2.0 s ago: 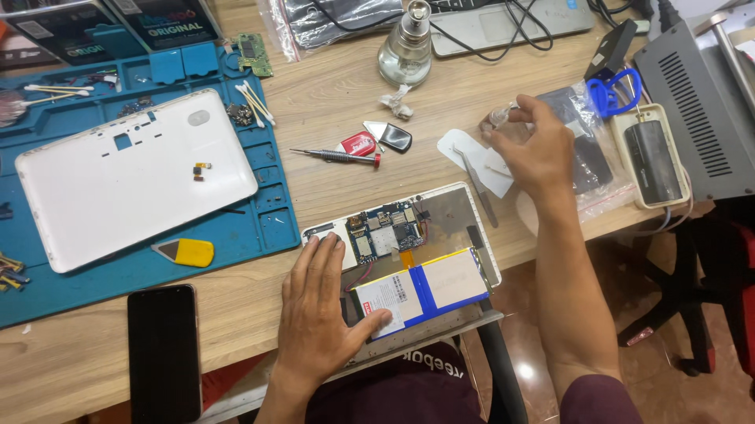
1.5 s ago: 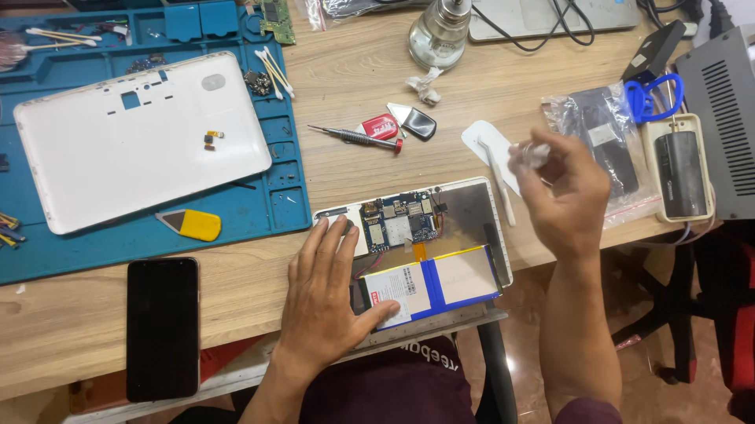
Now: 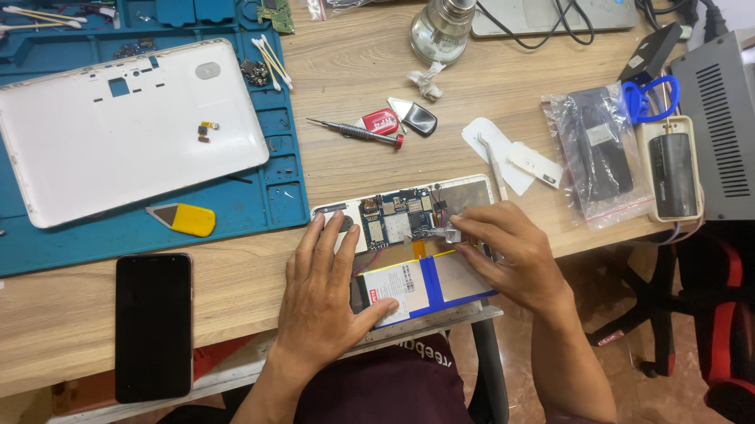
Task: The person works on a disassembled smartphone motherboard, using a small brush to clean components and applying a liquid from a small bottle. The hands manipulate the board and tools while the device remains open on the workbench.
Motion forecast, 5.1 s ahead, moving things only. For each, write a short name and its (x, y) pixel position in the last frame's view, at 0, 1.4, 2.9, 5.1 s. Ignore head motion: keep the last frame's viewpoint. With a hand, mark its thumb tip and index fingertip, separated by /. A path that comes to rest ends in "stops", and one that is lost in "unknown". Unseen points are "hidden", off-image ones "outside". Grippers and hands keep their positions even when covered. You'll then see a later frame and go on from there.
small needle-tip liquid bottle: (448, 234) (457, 224) (531, 132) hidden
left hand: (395, 305)/(357, 230) (396, 303)/(358, 230) (395, 306)/(357, 229) (403, 369)/(399, 316)
right hand: (457, 243)/(453, 220) (460, 234)/(462, 210) (515, 142)/(536, 124) (440, 155)/(433, 150)

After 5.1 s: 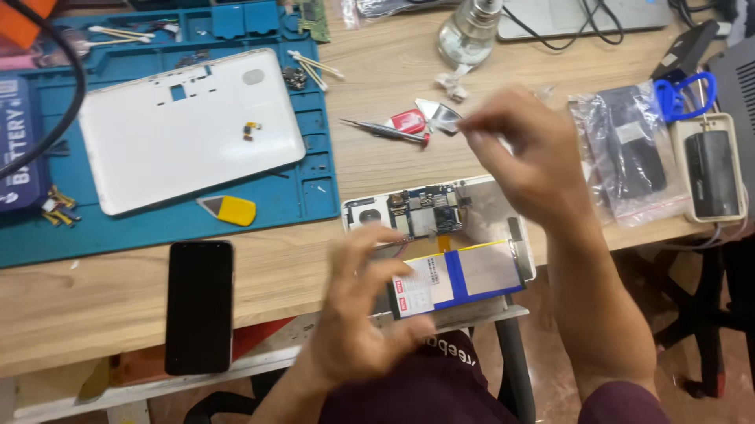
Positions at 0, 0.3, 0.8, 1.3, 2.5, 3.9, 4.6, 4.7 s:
cotton swab: (458, 122) (482, 227) (470, 218) (472, 212) (468, 210) stops
left hand: (426, 338)/(423, 291) (417, 275)/(386, 203) (415, 273)/(380, 198) stops
right hand: (465, 130)/(457, 126) (496, 236)/(491, 227) (484, 225)/(478, 219) (483, 222)/(478, 215) (476, 219)/(469, 220) stops

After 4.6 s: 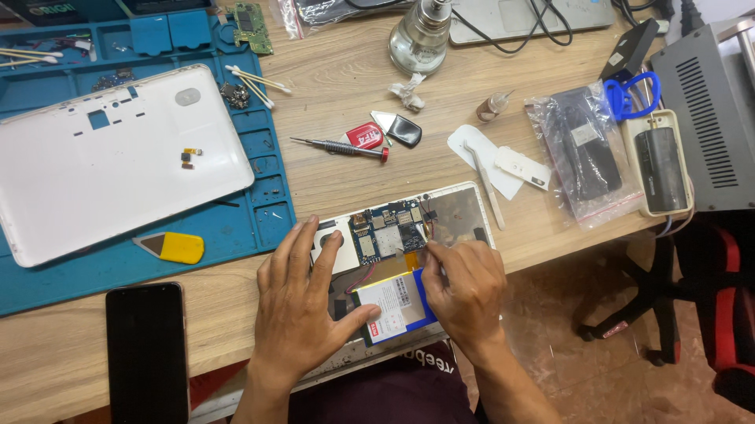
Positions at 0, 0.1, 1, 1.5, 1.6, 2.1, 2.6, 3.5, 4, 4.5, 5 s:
cotton swab: (425, 239) (424, 240) (411, 246) (412, 250) (412, 246) (417, 249) (419, 241) (421, 236) (417, 243) (421, 252) (420, 256)
right hand: (431, 252)/(427, 248) (432, 249)/(429, 247) (423, 255)/(416, 249) (426, 259)/(416, 254) (427, 255)/(418, 252) (431, 259)/(421, 256) (428, 252)/(422, 250) (436, 246)/(430, 244) (430, 250)/(425, 250) (433, 260)/(427, 259) (431, 265)/(429, 264)

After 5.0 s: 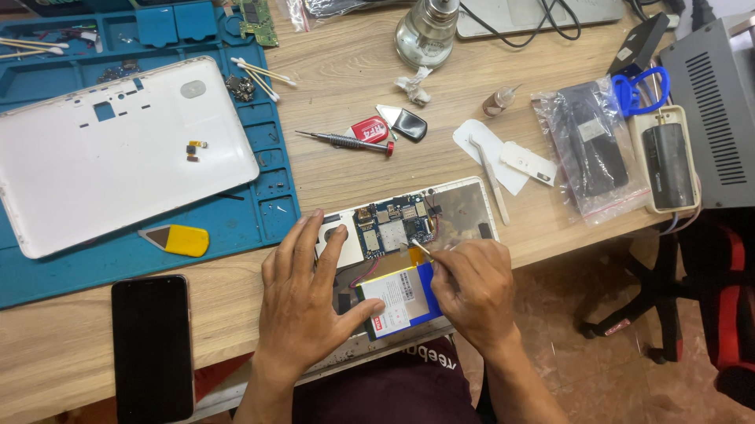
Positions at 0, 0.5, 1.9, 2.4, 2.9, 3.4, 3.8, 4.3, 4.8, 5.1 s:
cotton swab: (426, 251) (426, 253) (446, 246) (445, 247) (447, 249) (443, 248) (444, 246) (438, 236) stops
right hand: (438, 261)/(435, 259) (441, 262)/(435, 260) (458, 256)/(450, 255) (455, 258)/(450, 256) (461, 259)/(455, 255) (456, 257)/(450, 256) (456, 254)/(450, 253) (448, 245)/(445, 246) stops

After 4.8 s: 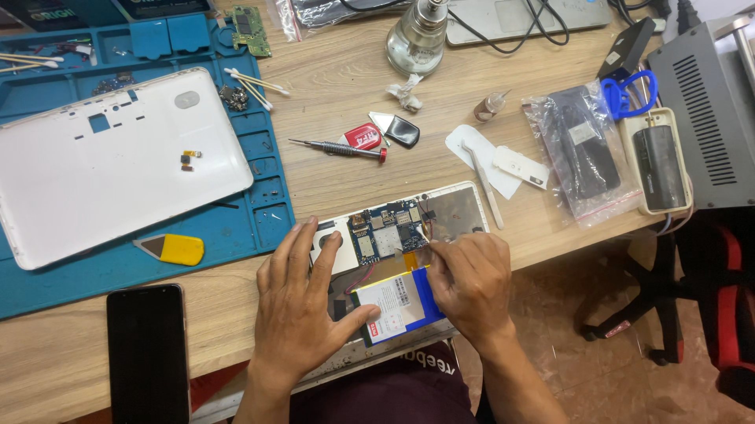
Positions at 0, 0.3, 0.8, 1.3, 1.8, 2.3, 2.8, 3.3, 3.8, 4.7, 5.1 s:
cotton swab: (427, 239) (428, 239) (425, 236) (423, 238) (416, 241) (410, 244) (409, 244) (416, 252) (418, 255) (422, 261) (422, 260)
right hand: (437, 249)/(434, 247) (439, 251)/(434, 248) (437, 248)/(431, 245) (436, 248)/(429, 243) (430, 250)/(425, 247) (424, 252)/(415, 248) (422, 250)/(415, 250) (430, 261)/(423, 260) (434, 263)/(425, 259) (436, 267)/(431, 267) (438, 266)/(431, 264)

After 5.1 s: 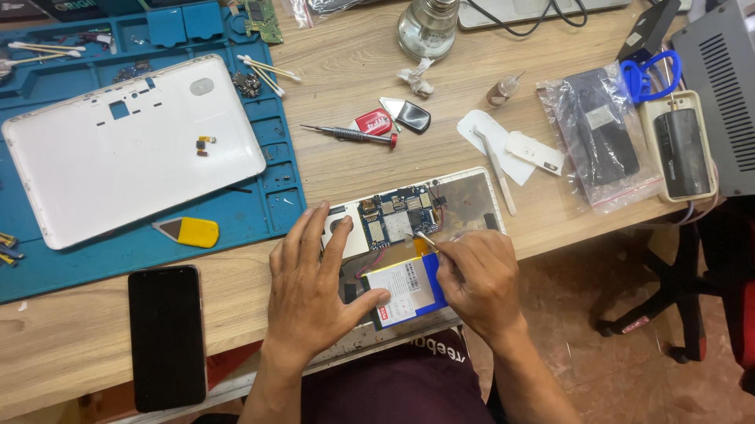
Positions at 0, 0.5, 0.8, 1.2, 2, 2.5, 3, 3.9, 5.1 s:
cotton swab: (432, 244) (448, 235) (447, 238) (447, 238) (446, 236) (442, 224) (438, 219) (428, 215) (431, 212)
right hand: (448, 250)/(441, 248) (459, 245)/(453, 242) (461, 246)/(457, 243) (458, 248)/(456, 243) (458, 244)/(456, 243) (453, 236)/(448, 234) (449, 228)/(444, 227) (444, 219)/(440, 216) (457, 214)/(445, 212)

